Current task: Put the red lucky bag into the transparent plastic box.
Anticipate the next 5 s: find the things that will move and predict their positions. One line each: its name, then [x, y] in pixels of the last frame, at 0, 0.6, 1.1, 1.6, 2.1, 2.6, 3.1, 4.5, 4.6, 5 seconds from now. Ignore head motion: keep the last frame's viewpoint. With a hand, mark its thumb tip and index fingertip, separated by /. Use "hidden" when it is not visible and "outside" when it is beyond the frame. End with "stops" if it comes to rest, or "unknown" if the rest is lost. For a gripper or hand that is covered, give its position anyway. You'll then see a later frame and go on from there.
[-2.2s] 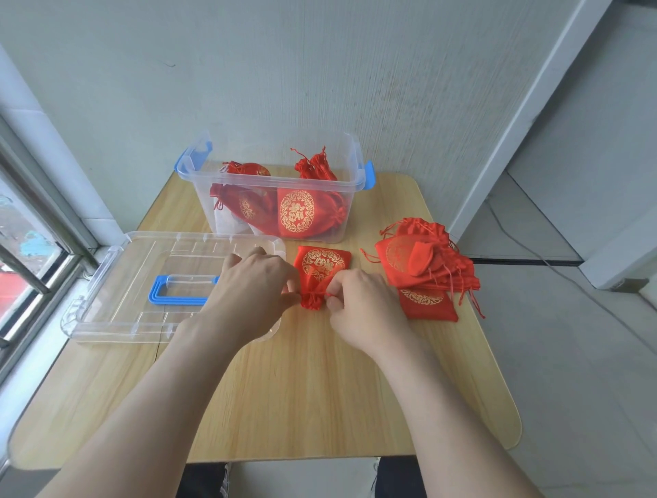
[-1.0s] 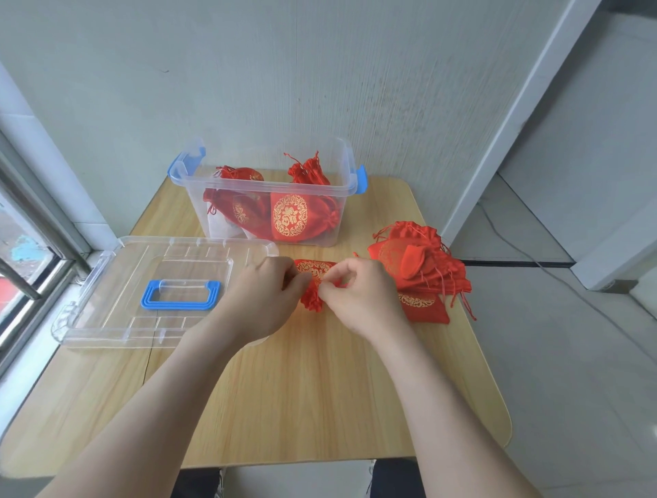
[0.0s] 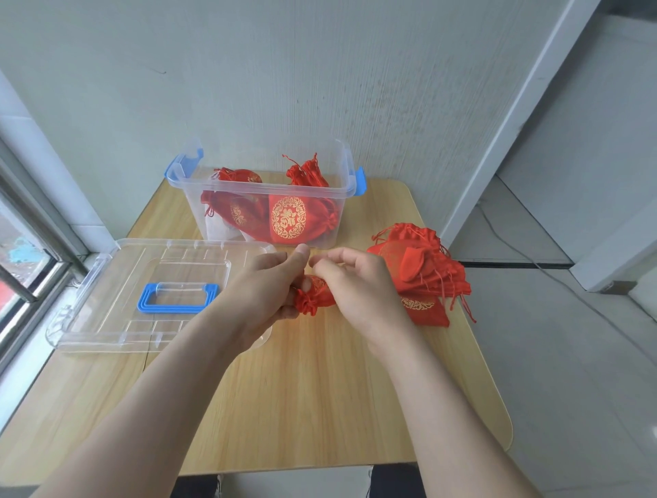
red lucky bag with gold emblem: [316, 291] [313, 295] [321, 295] [308, 289] [307, 281] [302, 274] [306, 271] [314, 277] stops
left hand: [308, 248]/[313, 277] [319, 266]/[309, 290] [322, 290]/[320, 294] [307, 310]/[307, 318] [305, 291]/[306, 302] [296, 289]/[302, 300] [302, 290]/[295, 272] [306, 286]/[308, 292] [310, 289]/[299, 294] [302, 275]/[298, 292]
right hand: [316, 263]/[310, 268] [314, 280]/[318, 288] [328, 274]/[330, 285] [325, 278]/[327, 270] [323, 280]/[322, 267] [308, 285]/[294, 285] [319, 286]/[304, 291] [317, 287]/[314, 287] [312, 289]/[309, 288] [314, 282]/[310, 283]

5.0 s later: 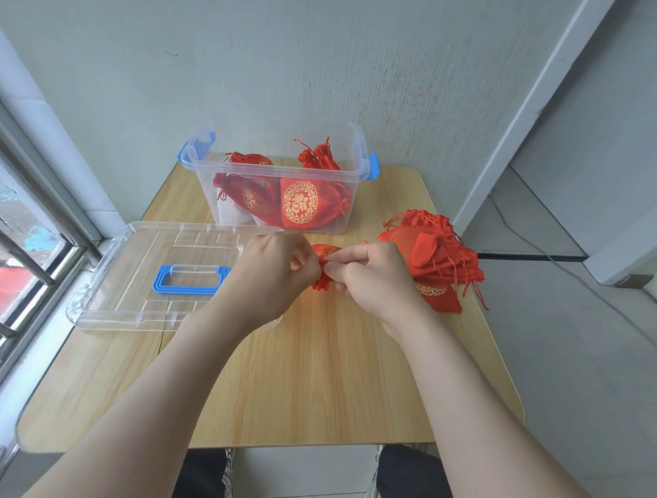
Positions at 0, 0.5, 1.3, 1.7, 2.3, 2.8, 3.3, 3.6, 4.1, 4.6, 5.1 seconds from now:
red lucky bag with gold emblem: [323, 262] [314, 262] [319, 266] [318, 267] [334, 263] [318, 197] [297, 126] [276, 177] stops
small plain red drawstring pouch: [423, 249] [423, 249] [423, 249] [423, 249] [423, 249] [423, 249] [423, 249] [423, 249] [423, 249] [422, 244] [356, 232]
left hand: [315, 258]/[311, 275] [305, 219]/[298, 273] [309, 239]/[286, 272] [318, 262]/[291, 296] [310, 221]/[308, 262] [262, 250]/[269, 258] [258, 246]/[259, 260] [267, 249]/[272, 257] [297, 271]/[295, 270] [341, 277]/[349, 276] [331, 223]/[355, 243]
right hand: [327, 265]/[323, 266] [321, 261]/[318, 261] [331, 275]/[332, 279] [336, 273]/[336, 274] [326, 276]/[332, 254] [325, 193]/[329, 190] [286, 135]/[304, 121] [300, 149]/[307, 125] [360, 231]/[353, 212] [411, 250]/[441, 240] [365, 252]/[353, 234]

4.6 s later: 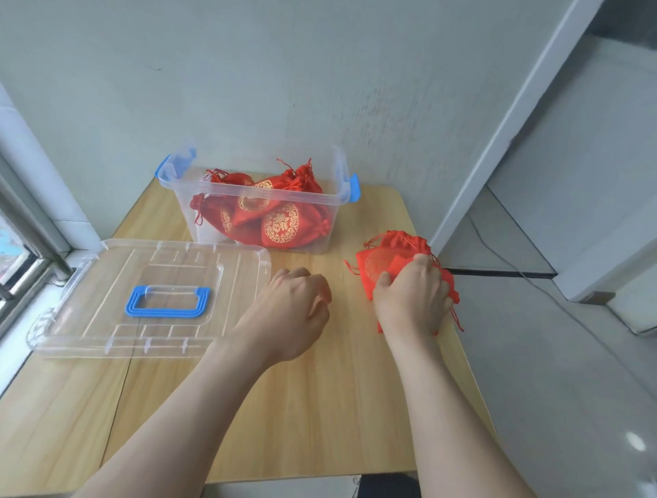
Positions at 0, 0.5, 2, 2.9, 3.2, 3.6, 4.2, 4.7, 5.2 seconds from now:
small plain red drawstring pouch: [400, 267] [336, 256] [316, 278] [303, 279] [299, 283] [290, 294] [287, 306] [297, 302] [299, 291]
left hand: [320, 300]/[328, 299] [311, 247]/[335, 266] [267, 254]/[272, 269] [233, 237]/[244, 229] [231, 243]/[242, 233] [229, 230]/[243, 227] [258, 298]/[270, 278] [283, 286]/[284, 286] [277, 276]/[292, 281]
right hand: [390, 273]/[419, 263] [344, 276]/[333, 258] [335, 255]/[327, 251] [352, 253]/[344, 250] [362, 252]/[361, 250] [359, 266]/[362, 258] [317, 294]/[314, 301] [339, 296]/[338, 290] [327, 266]/[313, 267]

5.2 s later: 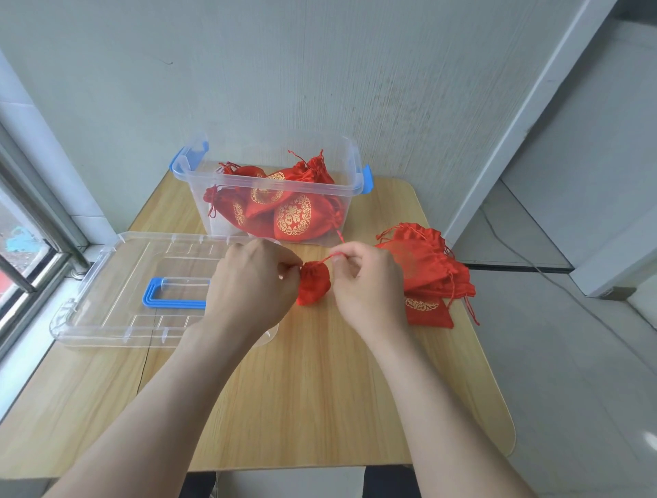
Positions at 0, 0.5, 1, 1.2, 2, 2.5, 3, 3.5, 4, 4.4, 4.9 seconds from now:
small plain red drawstring pouch: [313, 282] [313, 296] [323, 303] [315, 316] [321, 297] [319, 298] [312, 298] [310, 297] [324, 289] [324, 283] [317, 293]
left hand: [291, 267]/[306, 272] [306, 283]/[318, 271] [315, 276]/[325, 253] [318, 278]/[324, 260] [313, 261]/[315, 276] [323, 275]/[323, 286] [314, 268]/[314, 279] [302, 277]/[294, 264] [310, 273]/[319, 266] [311, 260]/[318, 266] [310, 241]/[311, 285]
right hand: [340, 257]/[326, 259] [335, 270]/[319, 269] [322, 265]/[324, 288] [333, 260]/[324, 265] [353, 257]/[334, 251] [345, 251]/[340, 231] [305, 275]/[308, 267] [317, 272]/[307, 274] [318, 268]/[313, 272] [324, 258]/[322, 261] [320, 261]/[324, 270]

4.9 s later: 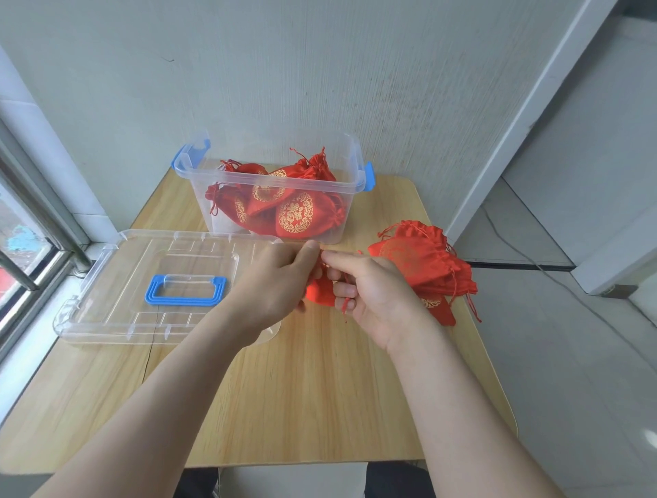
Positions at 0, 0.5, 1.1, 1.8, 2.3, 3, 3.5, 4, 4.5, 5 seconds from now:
small plain red drawstring pouch: [319, 291] [311, 287] [315, 278] [301, 279] [314, 305] [313, 304] [310, 300] [319, 317] [311, 308] [309, 305]
left hand: [313, 238]/[313, 282] [302, 251]/[292, 276] [302, 240]/[299, 266] [300, 240]/[301, 251] [306, 246]/[312, 272] [320, 250]/[318, 261] [317, 262]/[314, 270] [313, 296]/[316, 308] [309, 274]/[311, 288] [307, 275]/[315, 286]
right hand: [323, 258]/[327, 267] [330, 264]/[330, 272] [326, 250]/[328, 270] [320, 259]/[326, 270] [314, 256]/[309, 260] [329, 253]/[321, 265] [329, 252]/[325, 260] [333, 255]/[328, 250] [328, 269]/[328, 229] [315, 277]/[303, 273]

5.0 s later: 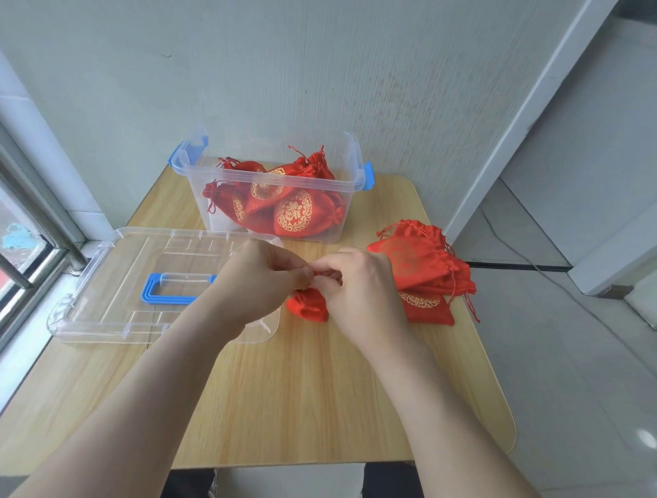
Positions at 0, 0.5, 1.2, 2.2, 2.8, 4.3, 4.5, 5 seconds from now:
small plain red drawstring pouch: [308, 304] [297, 306] [306, 296] [315, 291] [308, 290] [309, 289] [316, 264] [309, 239]
left hand: [306, 274]/[314, 285] [307, 270]/[301, 254] [307, 264]/[316, 257] [308, 275]/[314, 277] [300, 252]/[291, 274] [262, 253]/[258, 274] [276, 239]/[274, 259] [295, 242]/[293, 252]
right hand: [314, 276]/[302, 271] [322, 271]/[302, 266] [322, 278]/[317, 275] [318, 280]/[316, 278] [320, 270]/[315, 271] [332, 271]/[332, 274] [335, 253]/[332, 254] [305, 242]/[307, 238]

